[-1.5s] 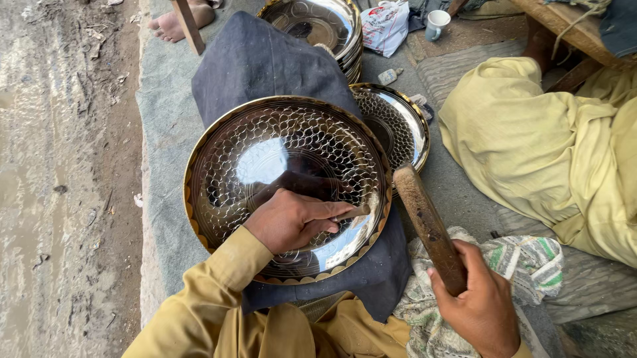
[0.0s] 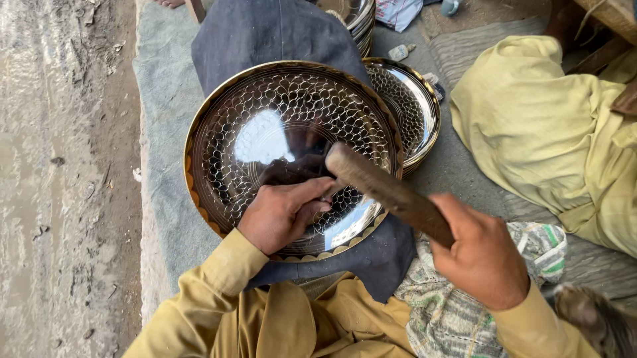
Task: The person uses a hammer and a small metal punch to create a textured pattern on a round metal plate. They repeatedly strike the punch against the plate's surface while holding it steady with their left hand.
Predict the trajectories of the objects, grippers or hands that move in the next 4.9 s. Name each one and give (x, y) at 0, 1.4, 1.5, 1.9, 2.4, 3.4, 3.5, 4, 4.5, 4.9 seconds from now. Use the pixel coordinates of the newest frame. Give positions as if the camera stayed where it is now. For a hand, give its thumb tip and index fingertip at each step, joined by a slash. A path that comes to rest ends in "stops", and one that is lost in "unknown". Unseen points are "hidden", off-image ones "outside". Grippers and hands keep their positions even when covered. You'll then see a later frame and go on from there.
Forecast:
wooden mallet stick: (398, 199) (415, 257) (394, 254) (433, 248) (383, 194) (401, 175) (394, 212) (383, 242) (395, 175) (321, 165)
small metal punch: (331, 190) (359, 224) (358, 226) (354, 220) (318, 196) (323, 192) (321, 198) (345, 221) (321, 199) (274, 201)
large patterned metal plate with gold rim: (294, 161) (291, 160) (292, 157) (289, 157) (292, 156) (284, 152) stops
left hand: (327, 208)/(333, 184) (336, 226)/(368, 220) (334, 226)/(366, 223) (330, 221)/(361, 211) (309, 207)/(321, 184) (319, 207)/(329, 177) (324, 214)/(333, 185) (320, 217)/(355, 215) (310, 212)/(322, 185) (296, 209)/(285, 201)
right hand: (429, 230)/(429, 204) (391, 277)/(421, 259) (382, 279)/(409, 260) (394, 271)/(418, 263) (424, 227)/(420, 198) (436, 224)/(445, 183) (440, 252)/(429, 203) (390, 275)/(402, 246) (415, 221)/(421, 192) (395, 178)/(369, 148)

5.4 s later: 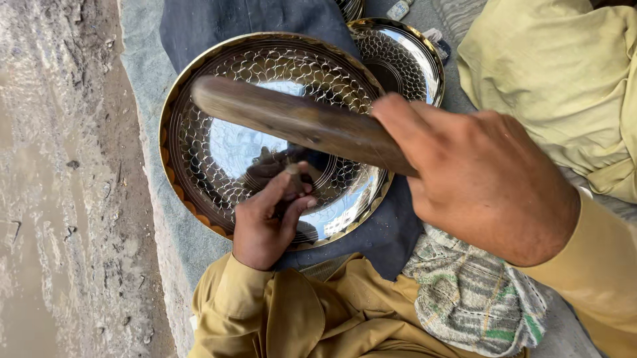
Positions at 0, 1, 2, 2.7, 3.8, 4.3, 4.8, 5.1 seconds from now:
wooden mallet stick: (333, 132) (398, 238) (414, 176) (345, 157) (403, 220) (400, 231) (405, 224) (397, 159)
small metal punch: (293, 182) (353, 219) (329, 195) (282, 191) (350, 204) (360, 224) (345, 206) (324, 189)
large patterned metal plate with gold rim: (279, 141) (279, 144) (272, 154) (275, 143) (277, 139) (280, 143) stops
left hand: (308, 203)/(301, 168) (310, 208)/(358, 213) (325, 217)/(331, 182) (304, 204)/(290, 186) (336, 220)/(355, 195) (332, 214)/(376, 224) (328, 221)/(356, 195) (322, 212)/(321, 179)
right hand: (418, 161)/(395, 122) (400, 268)/(415, 240) (427, 218)/(439, 188) (406, 174)/(386, 147) (418, 263)/(423, 226) (399, 263)/(413, 240) (428, 263)/(429, 233) (428, 212)/(426, 178)

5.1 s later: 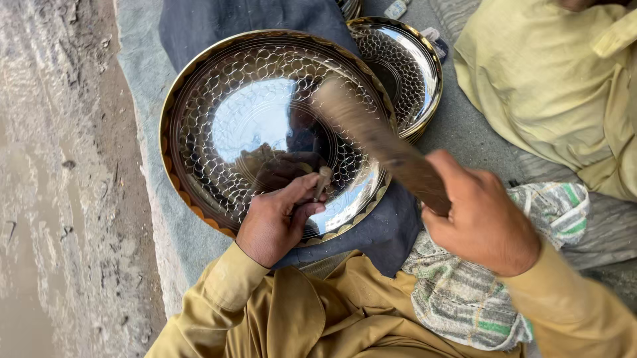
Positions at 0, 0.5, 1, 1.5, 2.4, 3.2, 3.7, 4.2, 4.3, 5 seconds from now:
wooden mallet stick: (393, 153) (378, 155) (432, 189) (411, 247) (397, 215) (411, 172) (398, 225) (385, 252) (404, 281) (421, 235)
small metal punch: (321, 184) (320, 187) (346, 200) (358, 241) (336, 203) (334, 191) (345, 209) (333, 240) (349, 249) (345, 221)
left hand: (319, 208)/(318, 175) (322, 215)/(317, 179) (334, 222)/(352, 193) (334, 247)/(365, 235) (329, 223)/(344, 190) (329, 216)/(335, 181) (327, 228)/(345, 202) (329, 247)/(343, 239) (330, 252)/(354, 244) (321, 236)/(350, 211)
right hand: (424, 206)/(422, 172) (424, 194)/(410, 148) (436, 243)/(440, 219) (403, 263)/(425, 243) (422, 247)/(422, 219) (439, 217)/(443, 174) (419, 271)/(425, 226) (406, 266)/(412, 245) (396, 271)/(421, 257) (411, 262)/(433, 240)

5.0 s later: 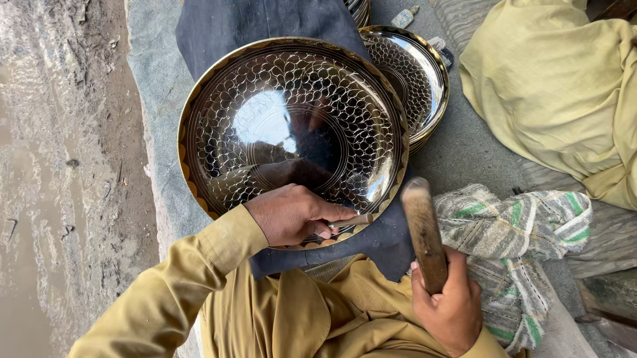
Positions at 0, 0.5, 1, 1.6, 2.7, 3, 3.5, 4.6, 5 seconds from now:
wooden mallet stick: (426, 239) (394, 199) (362, 129) (394, 143) (331, 136) (364, 160) (400, 202) (364, 164) (401, 216)
small metal punch: (352, 221) (331, 196) (248, 194) (292, 191) (280, 193) (288, 194) (333, 194) (294, 192) (337, 202)
left hand: (329, 235)/(358, 212) (315, 221)/(329, 189) (273, 219)/(250, 184) (301, 213)/(289, 184) (301, 212)/(277, 189) (303, 210)/(281, 183) (323, 216)/(337, 184) (306, 213)/(295, 183) (324, 224)/(339, 194)
right hand: (415, 265)/(438, 244) (415, 243)/(418, 215) (395, 170)/(403, 133) (404, 195)/(415, 154) (365, 142)/(335, 108) (414, 160)/(383, 137) (419, 241)/(424, 218) (418, 184)/(396, 159) (417, 255)/(424, 237)

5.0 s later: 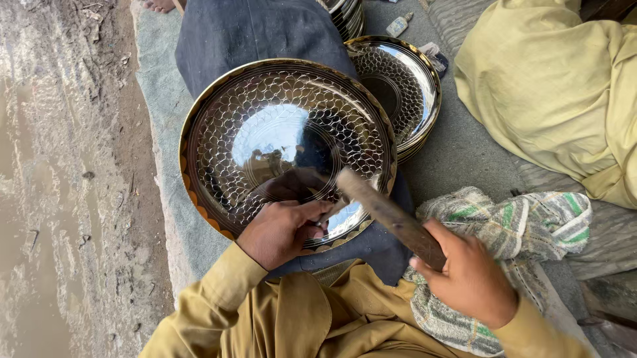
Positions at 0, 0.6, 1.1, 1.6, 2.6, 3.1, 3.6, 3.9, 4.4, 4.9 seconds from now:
wooden mallet stick: (396, 222) (405, 200) (326, 150) (335, 150) (323, 164) (343, 165) (364, 139) (393, 199) (394, 229) (337, 162)
small metal punch: (332, 211) (306, 200) (274, 200) (297, 197) (279, 206) (288, 206) (308, 192) (327, 200) (331, 210) (287, 203)
left hand: (320, 233)/(333, 203) (305, 227)/(305, 188) (291, 222)/(273, 198) (308, 224)/(295, 188) (301, 215)/(282, 207) (305, 215)/(284, 199) (317, 217)/(307, 189) (326, 221)/(330, 191) (325, 228)/(339, 199) (306, 218)/(286, 196)
right hand: (414, 260)/(420, 242) (410, 245)/(426, 229) (370, 180)/(352, 143) (390, 186)/(375, 156) (357, 166)/(344, 147) (381, 163)/(362, 146) (417, 180)/(400, 154) (433, 227)/(419, 189) (404, 264)/(417, 241) (378, 166)/(355, 150)

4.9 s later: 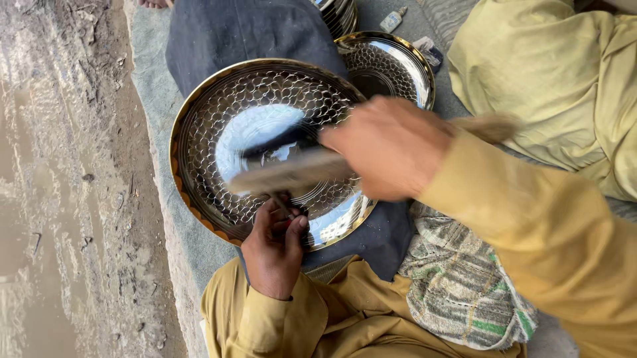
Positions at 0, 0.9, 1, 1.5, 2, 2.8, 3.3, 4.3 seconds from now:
wooden mallet stick: (328, 165) (347, 160) (354, 158) (420, 216) (389, 180) (284, 133) (323, 145) (419, 195)
small metal punch: (283, 206) (293, 202) (301, 191) (341, 215) (283, 203) (274, 210) (286, 200) (314, 193)
left hand: (301, 220)/(281, 198) (309, 216)/(294, 192) (313, 216)/(303, 188) (329, 232)/(343, 206) (306, 221)/(282, 193) (302, 214)/(279, 209) (312, 216)/(290, 197) (329, 216)/(316, 181)
right hand: (369, 168)/(347, 152) (390, 164)/(369, 150) (402, 174)/(382, 151) (416, 260)/(426, 244) (408, 218)/(419, 194) (308, 135)/(299, 111) (364, 151)/(357, 141) (427, 244)/(444, 218)

